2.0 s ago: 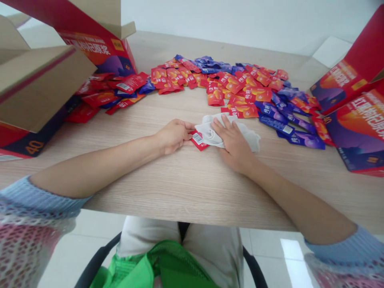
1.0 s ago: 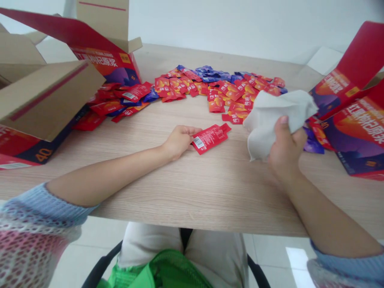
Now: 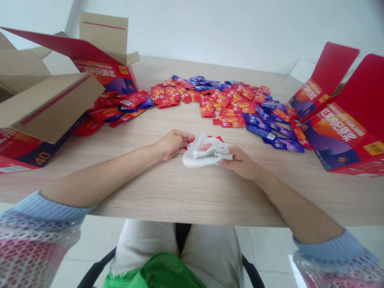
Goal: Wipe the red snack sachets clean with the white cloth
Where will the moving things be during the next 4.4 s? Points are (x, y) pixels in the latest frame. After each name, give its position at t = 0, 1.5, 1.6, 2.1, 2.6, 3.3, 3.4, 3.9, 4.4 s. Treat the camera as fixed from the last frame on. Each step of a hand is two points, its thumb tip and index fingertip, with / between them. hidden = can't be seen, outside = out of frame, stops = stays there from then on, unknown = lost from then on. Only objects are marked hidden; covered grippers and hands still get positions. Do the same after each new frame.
white cloth: (206, 152) (202, 155) (202, 152) (198, 157) (211, 151) (229, 132) (207, 147) (215, 142) (233, 129)
red snack sachet: (193, 142) (184, 160) (185, 159) (189, 154) (192, 150) (202, 151) (197, 157) (196, 151) (202, 150)
right hand: (215, 161)/(203, 156) (212, 163)/(198, 150) (212, 161)/(199, 145) (201, 168)/(186, 154) (222, 159)/(206, 155) (226, 140)/(225, 137) (209, 154)/(206, 148) (214, 151)/(206, 141) (227, 140)/(223, 141)

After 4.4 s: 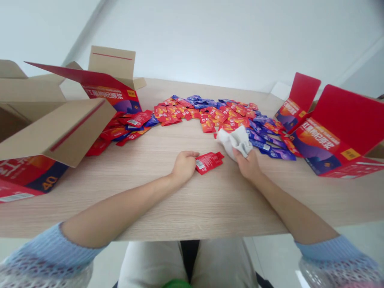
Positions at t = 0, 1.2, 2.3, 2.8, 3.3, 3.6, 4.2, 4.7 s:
white cloth: (235, 142) (231, 139) (224, 159) (235, 144) (204, 175) (214, 165) (231, 155) (222, 158)
red snack sachet: (209, 162) (208, 162) (204, 163) (209, 163) (219, 155) (215, 158) (207, 162) (203, 167)
right hand: (231, 152)/(227, 152) (229, 148)/(227, 152) (232, 166)/(226, 161) (233, 151)/(234, 152) (205, 192)/(190, 177) (217, 183)/(203, 171) (231, 158)/(237, 162) (212, 167)/(209, 155)

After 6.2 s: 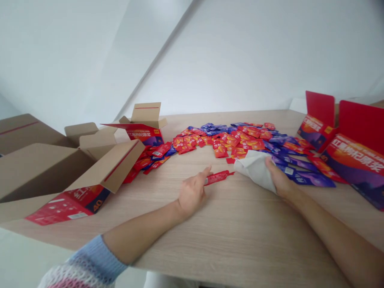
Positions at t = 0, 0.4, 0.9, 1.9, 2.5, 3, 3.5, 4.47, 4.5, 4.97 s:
white cloth: (257, 170) (234, 185) (229, 181) (221, 183) (233, 167) (220, 180) (232, 166) (227, 175) (227, 176) (225, 181)
red snack sachet: (217, 177) (216, 182) (212, 192) (221, 169) (217, 181) (220, 181) (223, 180) (225, 194) (224, 194) (222, 198)
left hand: (204, 182)/(211, 166) (235, 217)/(225, 209) (237, 219)/(228, 212) (237, 203)/(229, 200) (232, 205)/(226, 205) (228, 205)/(220, 207) (230, 192)/(220, 198) (225, 178)/(224, 195) (225, 178)/(225, 195) (228, 197)/(228, 203)
right hand: (266, 155)/(252, 160) (231, 199)/(223, 180) (221, 196)/(213, 180) (227, 194)/(214, 182) (233, 176)/(236, 170) (222, 195)/(212, 178) (232, 176)/(233, 164) (228, 185)/(231, 181) (228, 185)/(231, 181) (230, 192)/(224, 189)

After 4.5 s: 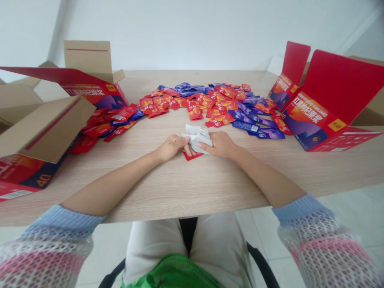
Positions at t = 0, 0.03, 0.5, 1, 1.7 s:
white cloth: (198, 138) (198, 139) (195, 144) (206, 137) (217, 124)
red snack sachet: (193, 154) (193, 155) (191, 158) (195, 145) (179, 133)
left hand: (193, 139)/(193, 156) (193, 139)/(194, 155) (196, 157)/(197, 162) (191, 148)/(191, 157) (176, 137)/(173, 133)
right hand: (198, 147)/(202, 143) (198, 147)/(202, 143) (200, 152)/(194, 151) (216, 140)/(205, 131) (220, 131)/(217, 126)

